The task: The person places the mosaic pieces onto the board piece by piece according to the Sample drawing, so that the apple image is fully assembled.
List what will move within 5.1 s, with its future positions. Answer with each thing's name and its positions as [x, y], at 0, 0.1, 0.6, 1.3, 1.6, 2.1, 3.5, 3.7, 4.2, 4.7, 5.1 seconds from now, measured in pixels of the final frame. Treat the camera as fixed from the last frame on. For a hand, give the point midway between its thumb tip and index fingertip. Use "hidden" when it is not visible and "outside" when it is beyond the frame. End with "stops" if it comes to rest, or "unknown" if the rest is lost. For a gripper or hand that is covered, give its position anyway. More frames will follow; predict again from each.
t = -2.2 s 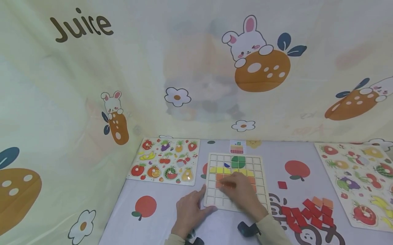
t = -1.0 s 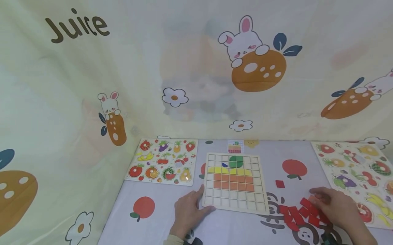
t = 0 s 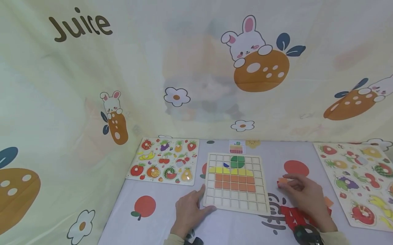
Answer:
orange square mosaic tile: [282, 181] [275, 180] [243, 171] [215, 175] [214, 174] [211, 177] stops
right hand: [284, 178] [277, 176] [248, 169] [219, 174] [218, 173] [218, 174] [217, 173] [227, 171] [296, 180] [324, 197] [323, 198]

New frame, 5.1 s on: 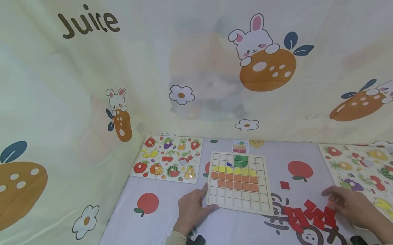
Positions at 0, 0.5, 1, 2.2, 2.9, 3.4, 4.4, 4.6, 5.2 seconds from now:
orange square mosaic tile: [330, 203] [330, 201] [305, 182] [217, 182] [214, 183] stops
right hand: [327, 200] [327, 198] [305, 179] [222, 179] [218, 181] [218, 180] [219, 180] [220, 180] [263, 173]

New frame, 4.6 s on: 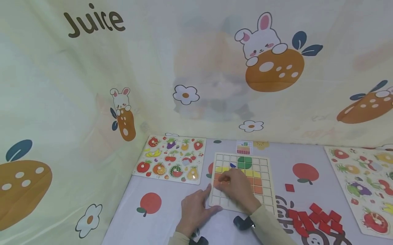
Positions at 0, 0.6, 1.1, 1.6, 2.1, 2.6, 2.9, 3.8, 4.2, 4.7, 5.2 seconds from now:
red square mosaic tile: [290, 188] [290, 188] [290, 187] [290, 189] [269, 182] [243, 183] [226, 187] [217, 193] stops
right hand: [223, 182] [267, 175] [292, 186] [291, 185] [271, 179] [246, 182] [231, 187] [222, 192] stops

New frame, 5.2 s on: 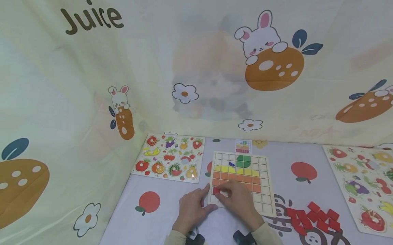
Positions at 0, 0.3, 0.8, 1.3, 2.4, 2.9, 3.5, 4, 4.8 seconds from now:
red square mosaic tile: [292, 212] [292, 212] [292, 212] [292, 212] [292, 213] [293, 209] [298, 199] [295, 193] [290, 199]
right hand: [221, 189] [222, 188] [221, 187] [221, 187] [289, 207] [289, 206] [299, 193] [301, 188] [295, 206]

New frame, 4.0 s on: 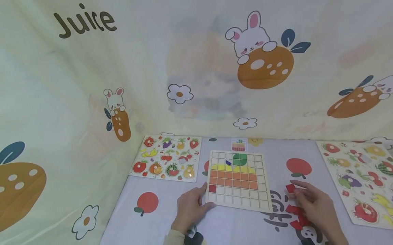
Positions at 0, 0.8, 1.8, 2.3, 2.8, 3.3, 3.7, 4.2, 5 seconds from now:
red square mosaic tile: [290, 189] [285, 195] [285, 194] [285, 194] [285, 191] [279, 178] [256, 176] [228, 186] [219, 191]
right hand: [297, 184] [291, 202] [289, 188] [289, 187] [286, 189] [285, 171] [259, 172] [232, 185] [224, 189]

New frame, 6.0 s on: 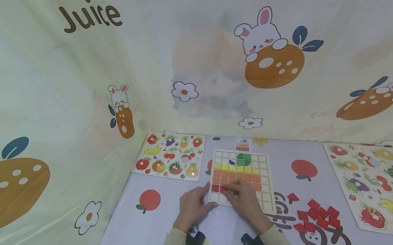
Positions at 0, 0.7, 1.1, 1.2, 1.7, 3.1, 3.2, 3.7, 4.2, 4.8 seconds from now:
red square mosaic tile: hidden hidden [315, 203] [314, 203] [317, 203] [244, 186] [240, 188] [231, 191] stops
right hand: [229, 188] [264, 184] [311, 199] [314, 202] [315, 201] [249, 183] [244, 185] [237, 189] stops

